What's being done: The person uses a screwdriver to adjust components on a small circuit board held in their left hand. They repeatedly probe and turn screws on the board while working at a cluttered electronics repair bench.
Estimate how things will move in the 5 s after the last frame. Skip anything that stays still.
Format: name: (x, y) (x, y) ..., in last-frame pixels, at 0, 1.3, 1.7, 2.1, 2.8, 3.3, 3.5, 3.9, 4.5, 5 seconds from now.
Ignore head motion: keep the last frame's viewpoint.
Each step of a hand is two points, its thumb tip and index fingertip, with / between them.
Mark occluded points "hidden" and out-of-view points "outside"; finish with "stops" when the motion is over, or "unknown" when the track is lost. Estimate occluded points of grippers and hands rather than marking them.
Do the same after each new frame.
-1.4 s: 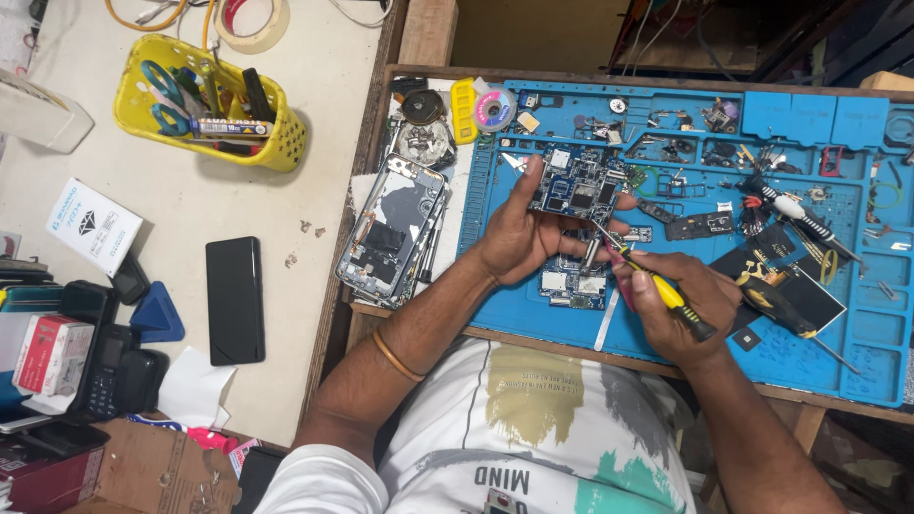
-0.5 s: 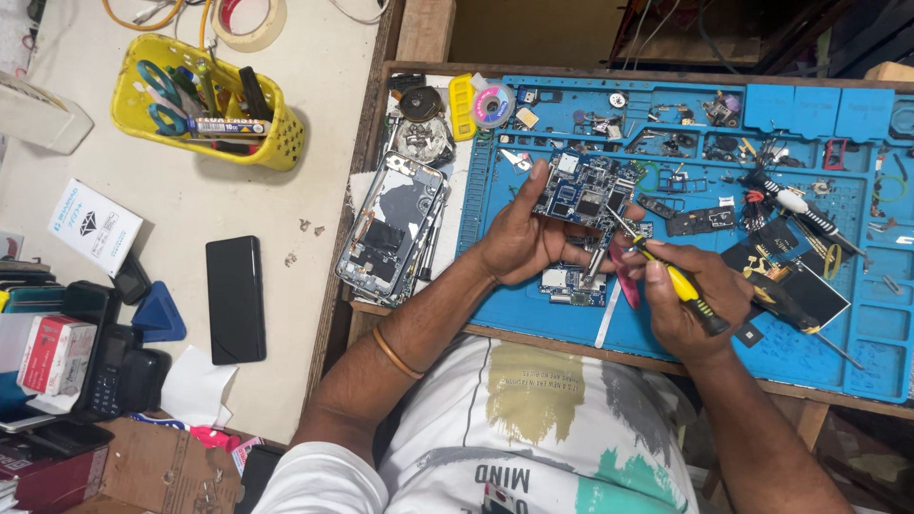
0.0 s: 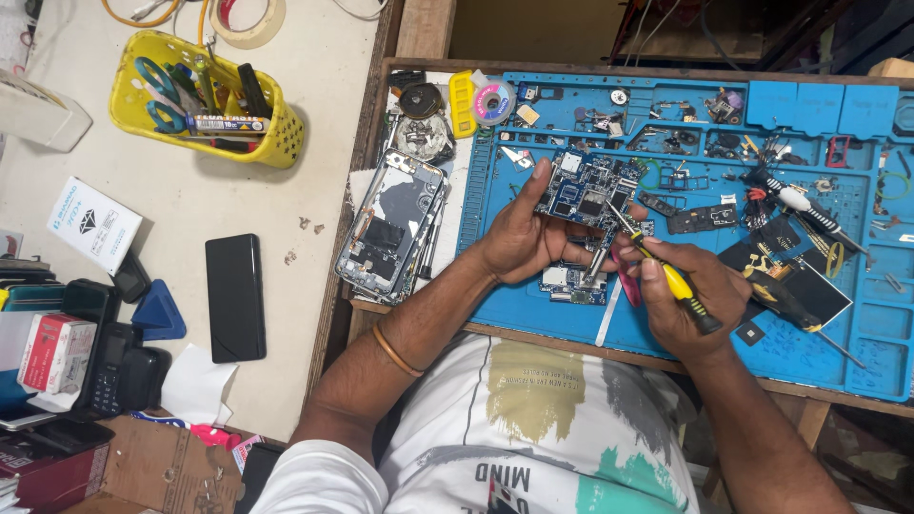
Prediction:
small blue circuit board: (587, 191) (598, 200) (596, 212) (585, 207) (587, 187) (597, 194) (602, 200) (587, 183) (581, 188) (592, 180)
yellow and black screwdriver: (673, 278) (667, 292) (681, 286) (689, 281) (647, 289) (643, 295) (649, 295) (645, 308) (680, 260) (650, 257)
left hand: (539, 157)/(623, 177) (550, 181)/(625, 190) (553, 182)/(624, 203) (541, 171)/(617, 204) (535, 170)/(618, 171) (550, 193)/(623, 176) (555, 201)/(622, 178) (533, 168)/(623, 175) (526, 156)/(616, 166) (536, 157)/(613, 168)
right hand: (646, 256)/(650, 243) (646, 269)/(645, 250) (656, 267)/(656, 250) (665, 259)/(663, 248) (625, 267)/(629, 250) (620, 271)/(624, 255) (626, 268)/(631, 252) (625, 282)/(625, 273) (640, 255)/(660, 229) (619, 252)/(623, 242)

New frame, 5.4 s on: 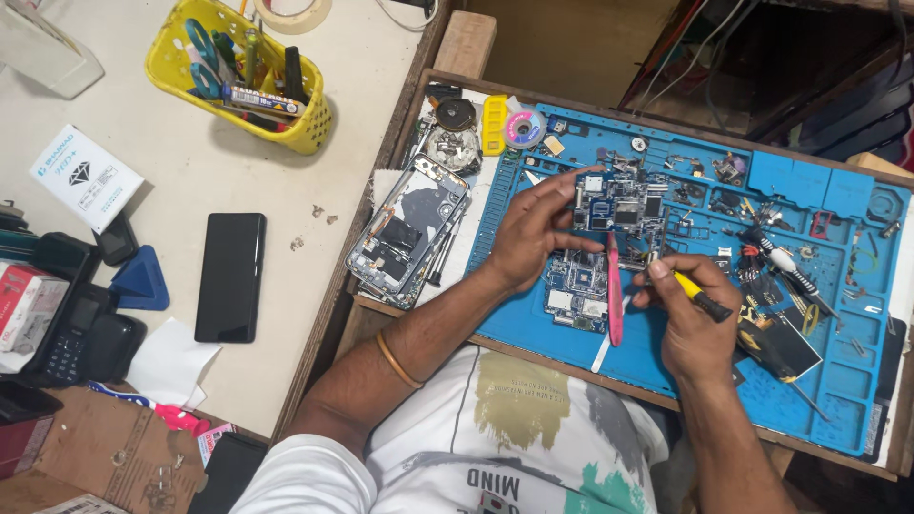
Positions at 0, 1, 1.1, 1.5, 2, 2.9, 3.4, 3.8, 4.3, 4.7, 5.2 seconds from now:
small blue circuit board: (620, 204) (616, 209) (618, 208) (626, 204) (626, 203) (639, 208) (637, 220) (658, 252) (637, 208) (626, 191) (628, 188)
yellow and black screwdriver: (683, 283) (673, 288) (675, 287) (689, 281) (687, 280) (690, 281) (704, 281) (727, 275) (697, 266) (684, 265) (688, 268)
left hand: (563, 191)/(595, 178) (573, 193)/(589, 199) (573, 192)/(589, 199) (570, 187)/(602, 189) (583, 198)/(603, 197) (594, 215)/(597, 221) (591, 211)/(598, 217) (614, 244)/(618, 249) (590, 200)/(595, 208) (582, 192)/(585, 199) (582, 194)/(592, 192)
right hand: (656, 269)/(656, 266) (646, 275)/(645, 272) (645, 275)/(646, 272) (665, 269)/(659, 266) (661, 269)/(657, 266) (668, 264)/(682, 250) (682, 263)/(679, 251) (706, 253)/(695, 252) (677, 263)/(674, 251) (657, 261)/(664, 244) (662, 261)/(668, 244)

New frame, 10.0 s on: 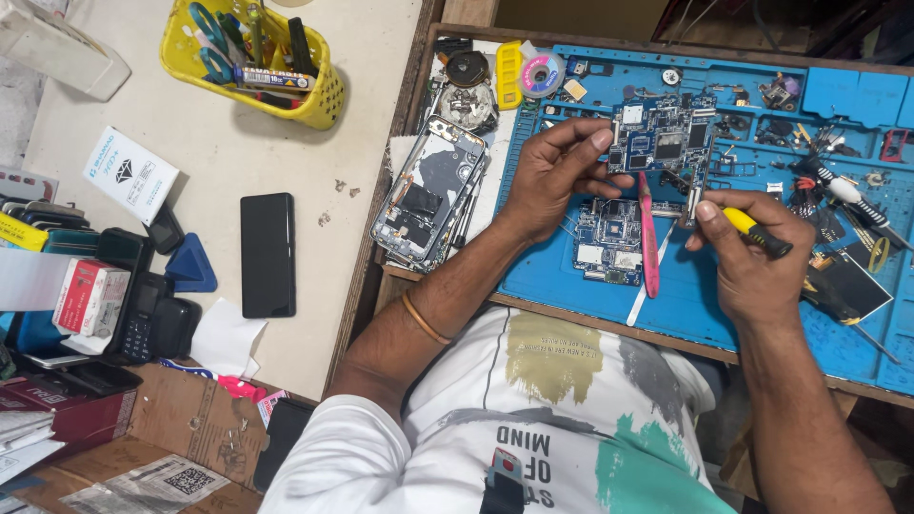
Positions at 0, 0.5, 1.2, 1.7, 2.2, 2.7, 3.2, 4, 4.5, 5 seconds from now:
small blue circuit board: (663, 137) (657, 138) (668, 145) (663, 175) (673, 201) (647, 149) (662, 140) (655, 144) (654, 160) (651, 150)
yellow and black screwdriver: (737, 218) (734, 219) (729, 223) (746, 216) (744, 218) (717, 225) (732, 217) (718, 213) (709, 220) (719, 222)
left hand: (601, 140)/(619, 130) (601, 143)/(614, 138) (611, 155)/(622, 141) (627, 178)/(631, 165) (641, 199)/(646, 186) (619, 156)/(624, 132) (598, 147)/(626, 129) (604, 145)/(612, 151) (617, 167)/(625, 134) (597, 137)/(640, 143)
right hand: (703, 208)/(701, 200) (700, 208)/(702, 198) (696, 208)/(703, 199) (719, 203)/(718, 191) (718, 207)/(715, 210) (687, 215)/(682, 210) (704, 206)/(697, 201) (688, 202)/(702, 183) (684, 207)/(693, 187) (690, 210)/(701, 192)

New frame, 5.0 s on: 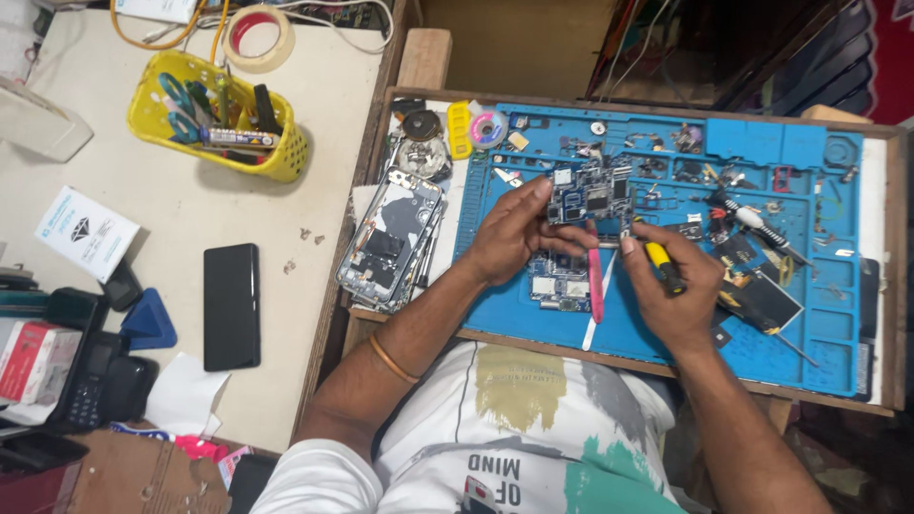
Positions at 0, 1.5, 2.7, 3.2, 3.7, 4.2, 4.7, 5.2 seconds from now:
small blue circuit board: (590, 193) (593, 192) (580, 199) (570, 189) (566, 184) (572, 188) stops
yellow and black screwdriver: (654, 253) (663, 255) (629, 278) (640, 274) (674, 262) (641, 271) (638, 268) (628, 282)
left hand: (543, 184)/(581, 187) (562, 200)/(575, 209) (565, 210)/(557, 217) (551, 195)/(556, 197) (547, 189)/(552, 193) (552, 193)/(558, 196) (555, 201)/(561, 202) (554, 197)/(556, 203)
right hand: (629, 243)/(637, 227) (634, 244)/(640, 230) (611, 266)/(613, 247) (620, 263)/(619, 243) (655, 246)/(649, 236) (625, 268)/(629, 241) (622, 264)/(624, 238) (611, 274)/(611, 247)

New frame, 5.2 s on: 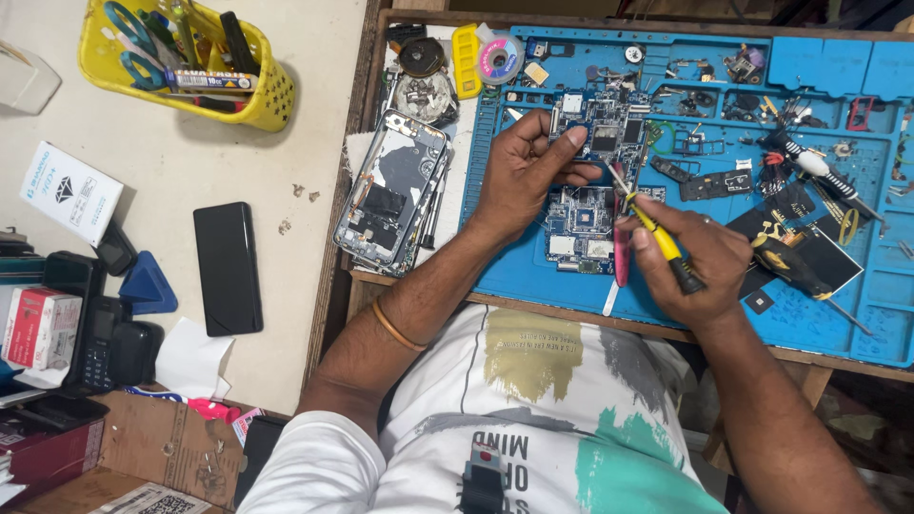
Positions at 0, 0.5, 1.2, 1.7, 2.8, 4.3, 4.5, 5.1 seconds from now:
small blue circuit board: (600, 127) (602, 129) (612, 145) (611, 143) (645, 146) (654, 160) (642, 160) (656, 147)
yellow and black screwdriver: (660, 238) (671, 225) (636, 241) (631, 243) (703, 203) (713, 220) (702, 220) (730, 202)
left hand: (577, 135)/(578, 141) (579, 138)/(578, 145) (596, 159)/(564, 179) (596, 156)/(570, 173) (602, 142)/(592, 80) unknown
right hand: (640, 229)/(642, 197) (650, 215)/(651, 189) (621, 228)/(625, 201) (617, 225)/(620, 198) (674, 191)/(652, 198) (681, 208)/(671, 204) (681, 203)/(669, 201) (701, 181)/(683, 188)

